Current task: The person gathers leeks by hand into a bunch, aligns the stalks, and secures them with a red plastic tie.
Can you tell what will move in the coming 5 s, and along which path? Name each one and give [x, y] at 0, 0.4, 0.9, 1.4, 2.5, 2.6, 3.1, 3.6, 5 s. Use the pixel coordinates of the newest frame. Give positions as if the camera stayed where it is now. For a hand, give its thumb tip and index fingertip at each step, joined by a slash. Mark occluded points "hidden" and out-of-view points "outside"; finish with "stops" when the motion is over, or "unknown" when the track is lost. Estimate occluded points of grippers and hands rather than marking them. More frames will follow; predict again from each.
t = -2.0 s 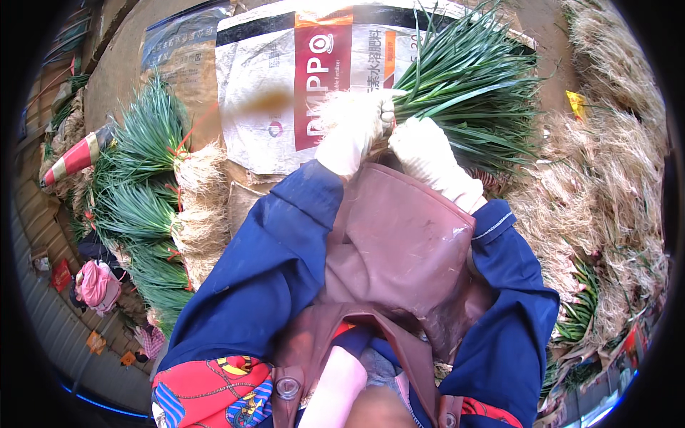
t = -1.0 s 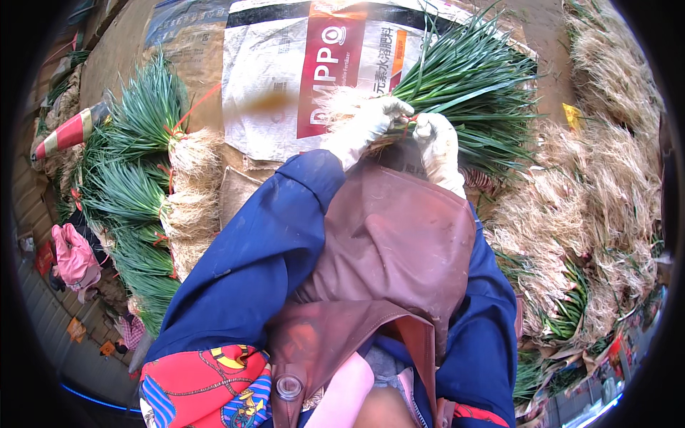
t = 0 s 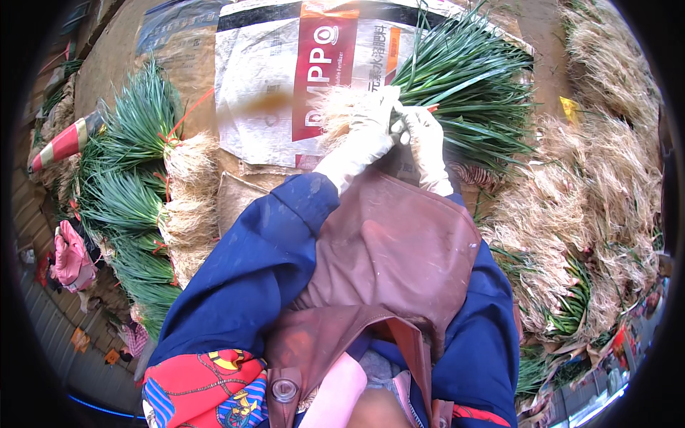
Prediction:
bunch of green leeks: [430, 94] [428, 101] [430, 102] [431, 107] [433, 103] [433, 104] [432, 104] [446, 101] [425, 68]
red plastic tie: [428, 109] [395, 132] [396, 130] [395, 130] [392, 126] [392, 127] [394, 124] [384, 106] [388, 88]
single green leek leaf: hidden hidden hidden hidden hidden hidden [302, 130] [278, 143] [278, 143]
left hand: [400, 126]/[398, 103] [387, 147]/[389, 116] [404, 93]/[403, 88] [397, 91]/[395, 88] [396, 78]/[398, 77] [388, 73]/[393, 75] [302, 136]/[298, 130] [391, 123]/[389, 100] [379, 106]/[367, 81]
right hand: [403, 114]/[397, 111] [404, 170]/[402, 173] [399, 167]/[398, 168] [398, 166]/[397, 167] [392, 166]/[391, 164] [392, 166]/[391, 165] [395, 165]/[397, 164] [393, 119]/[386, 128] [389, 49]/[388, 56]

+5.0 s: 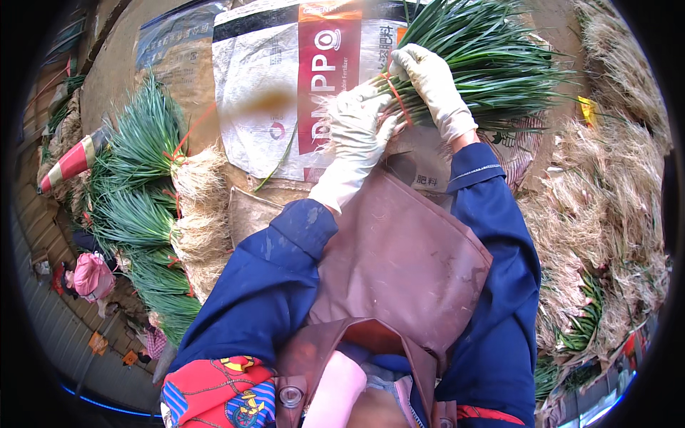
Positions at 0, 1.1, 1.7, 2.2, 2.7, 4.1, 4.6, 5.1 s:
bunch of green leeks: [437, 75] [446, 86] [440, 82] [448, 83] [444, 86] [448, 92] [434, 89] [437, 99]
red plastic tie: [397, 98] [402, 112] hidden hidden [399, 102] [400, 105] [386, 98] [390, 127]
left hand: [388, 118]/[374, 92] [391, 105]/[388, 90] [410, 106]/[400, 89] [397, 101]/[384, 91] [393, 115]/[394, 102] [395, 154]/[393, 129] [381, 124]/[373, 105] [374, 124]/[368, 110]
right hand: [396, 55]/[396, 63] [397, 68]/[391, 74] [387, 70]/[383, 78] [393, 70]/[389, 73] [415, 60]/[404, 64] [413, 113]/[403, 122] [394, 24]/[382, 28] [380, 170]/[371, 164]

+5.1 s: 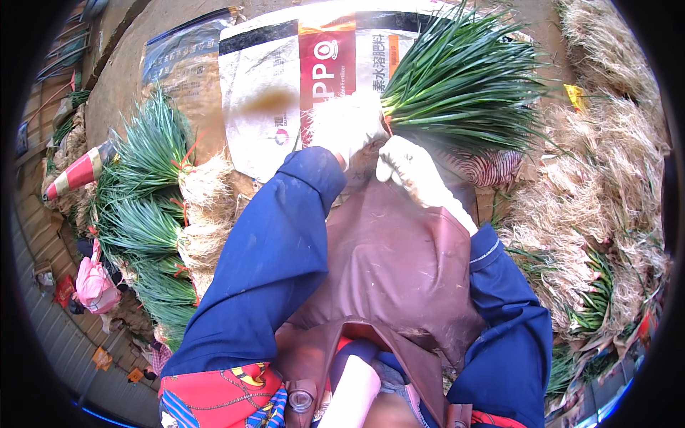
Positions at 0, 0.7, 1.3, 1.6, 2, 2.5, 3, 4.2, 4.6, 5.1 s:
bunch of green leeks: [428, 96] [436, 90] [440, 89] [440, 95] [439, 93] [439, 88] [431, 90] [441, 100] [450, 96] [420, 120]
red plastic tie: [386, 123] [387, 86] [392, 100] [395, 114] [396, 115] [396, 114] [396, 108] [413, 146] [430, 143] [404, 111]
left hand: [372, 124]/[365, 112] [381, 134]/[369, 104] [379, 123]/[380, 110] [379, 124]/[378, 109] [383, 121]/[380, 110] [382, 121]/[380, 111] [383, 119]/[379, 113] [392, 112]/[387, 110] [401, 117]/[401, 111] [393, 167]/[390, 145]
right hand: [379, 158]/[371, 155] [401, 32]/[388, 38] [378, 127]/[374, 131] [386, 149]/[381, 161] [392, 153]/[391, 166] [401, 147]/[409, 143] [411, 97]/[402, 112] [426, 103]/[423, 99] [419, 99]/[419, 98] [414, 93]/[402, 85]

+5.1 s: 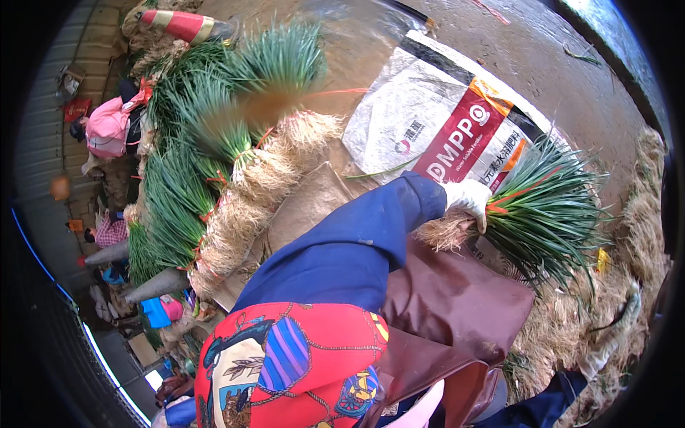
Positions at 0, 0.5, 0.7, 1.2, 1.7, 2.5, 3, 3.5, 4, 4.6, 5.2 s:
bunch of green leeks: [514, 212] [302, 82] [246, 95] [279, 99] hidden hidden hidden hidden hidden hidden hidden
red plastic tie: [508, 199] [254, 120] [219, 118] [259, 119] hidden hidden hidden hidden hidden hidden hidden
left hand: [478, 230]/[482, 214] [314, 141]/[316, 129] [259, 110]/[271, 109] [279, 118]/[275, 131] [398, 148]/[397, 138] outside [394, 416]/[400, 424] [394, 420]/[398, 423] [378, 421]/[381, 422] [372, 422]/[376, 422] outside
right hand: [558, 203]/[553, 194] [466, 212]/[462, 203] [526, 258]/[523, 248] [539, 384]/[541, 375] [391, 393]/[392, 385] [329, 343]/[328, 341] [333, 423]/[333, 427] outside outside [270, 411]/[271, 411] outside

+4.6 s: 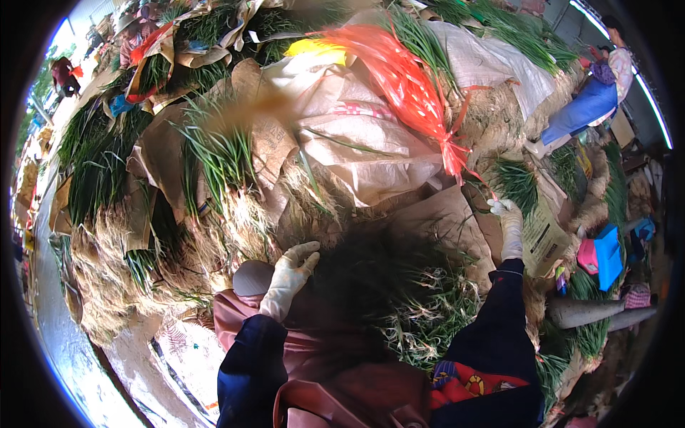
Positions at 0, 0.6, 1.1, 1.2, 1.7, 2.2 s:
bundle of red plastic ties: [412, 86] [390, 85] [388, 58] [377, 47] [364, 63] [364, 63]
red plastic tie: hidden hidden [394, 180] [379, 180] [169, 329] [166, 413]
left hand: [320, 256]/[319, 245] [390, 157]/[406, 171] [388, 231]/[394, 238] [352, 266]/[362, 271] [172, 372]/[184, 366] outside
right hand: [492, 200]/[490, 198] [440, 157]/[432, 156] [396, 98]/[412, 82] [401, 82]/[414, 66] [244, 121]/[235, 67] [150, 362]/[161, 364]

